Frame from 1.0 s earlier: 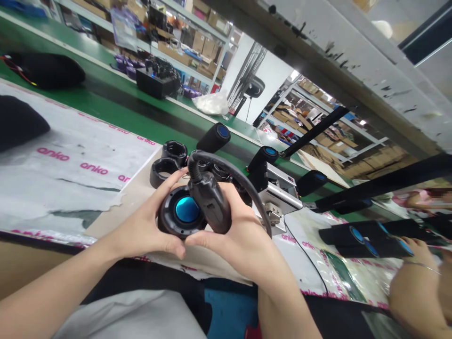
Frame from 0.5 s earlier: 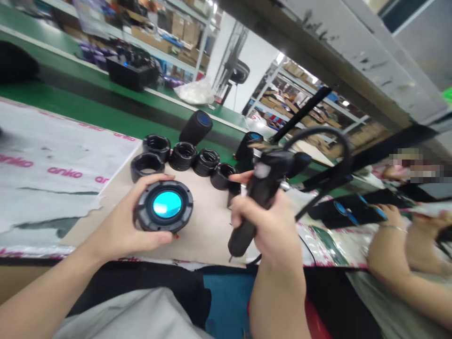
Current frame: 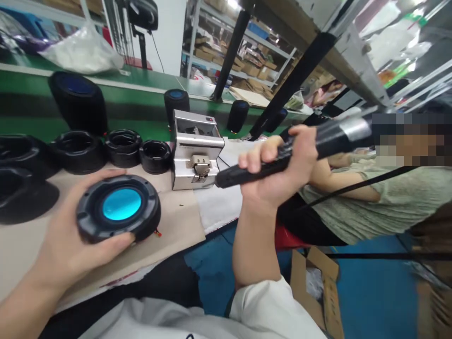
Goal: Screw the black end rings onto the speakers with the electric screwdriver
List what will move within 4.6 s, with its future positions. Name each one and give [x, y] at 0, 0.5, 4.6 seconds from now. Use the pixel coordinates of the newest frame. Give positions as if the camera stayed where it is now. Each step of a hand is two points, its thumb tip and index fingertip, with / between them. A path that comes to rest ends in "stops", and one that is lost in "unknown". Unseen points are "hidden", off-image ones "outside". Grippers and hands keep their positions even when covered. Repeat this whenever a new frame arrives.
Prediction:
black electric screwdriver: [293, 153] [240, 99] [149, 68]
black speaker with blue end: [121, 211] [145, 205] [149, 206]
black end ring: [119, 206] [143, 202] [147, 196]
left hand: [127, 223]/[114, 172] [158, 223]/[142, 171] [164, 212]/[152, 177]
right hand: [313, 118]/[293, 134] [234, 79]/[211, 102] unknown

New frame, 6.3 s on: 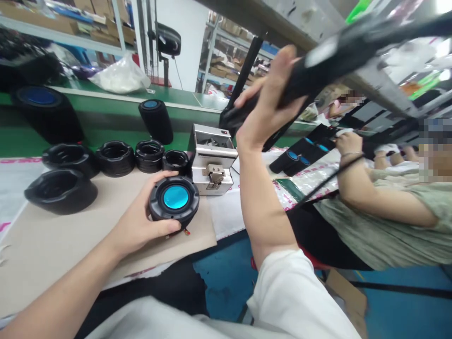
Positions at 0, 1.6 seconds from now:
left hand: [183, 221]/[174, 174] [186, 225]/[177, 186]

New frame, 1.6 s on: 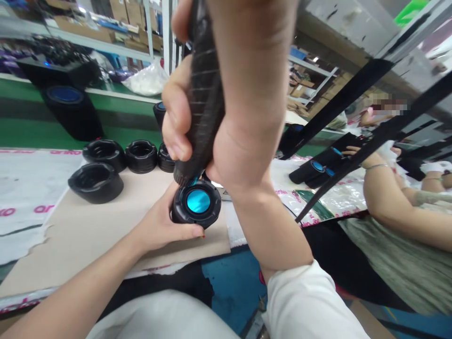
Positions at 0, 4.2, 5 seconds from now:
black electric screwdriver: hidden [160, 208] [256, 200]
black speaker with blue end: [197, 205] [119, 114] [119, 114]
black speaker with blue end: hidden [40, 230] [98, 216]
left hand: [207, 228]/[198, 188] [79, 237]/[24, 188] unknown

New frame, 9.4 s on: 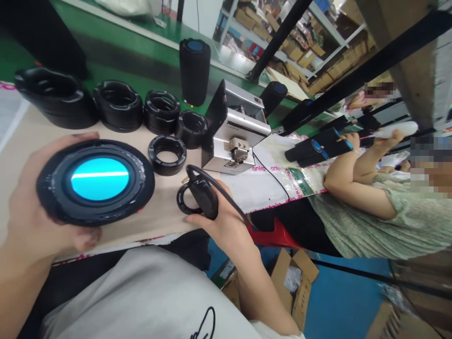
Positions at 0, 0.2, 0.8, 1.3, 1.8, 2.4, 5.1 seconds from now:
black electric screwdriver: [205, 199] [205, 195] [198, 171] [151, 145] [156, 147] [155, 152] hidden
black speaker with blue end: [97, 182] [113, 178] [102, 176] [105, 176] [109, 177] [97, 176] [178, 184]
black end ring: [191, 198] [194, 198] [101, 183] [101, 172] [103, 172] [91, 172] [181, 180]
left hand: [123, 226]/[81, 127] [118, 220]/[98, 133] [121, 207]/[106, 128] [118, 213]/[92, 130] [123, 221]/[100, 128] [130, 224]/[96, 126] [199, 201]/[182, 148]
right hand: [189, 217]/[198, 188] [192, 210]/[199, 188] [124, 241]/[145, 154] [110, 211]/[115, 139] [114, 209]/[137, 151] [99, 219]/[121, 143] unknown

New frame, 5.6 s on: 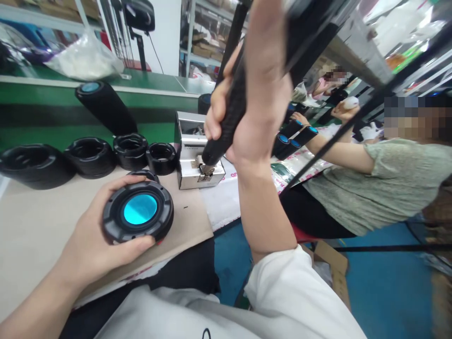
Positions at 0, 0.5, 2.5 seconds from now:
black electric screwdriver: [251, 80] [250, 102] hidden
right hand: [212, 26]/[202, 64] [248, 72]/[222, 111] unknown

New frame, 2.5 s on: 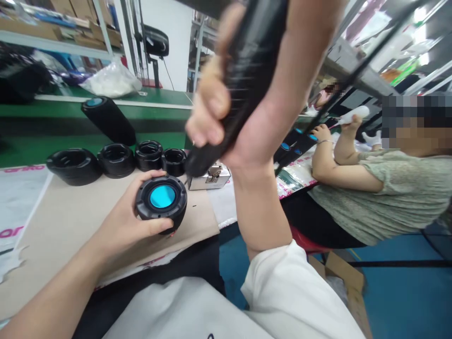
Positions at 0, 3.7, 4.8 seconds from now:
black electric screwdriver: hidden [146, 156] [173, 191]
black speaker with blue end: [162, 202] [63, 121] [63, 121]
black speaker with blue end: hidden [53, 216] [86, 215]
black end ring: hidden [146, 179] [154, 188]
left hand: [177, 214]/[163, 178] [92, 228]/[41, 188] [110, 236]/[43, 188]

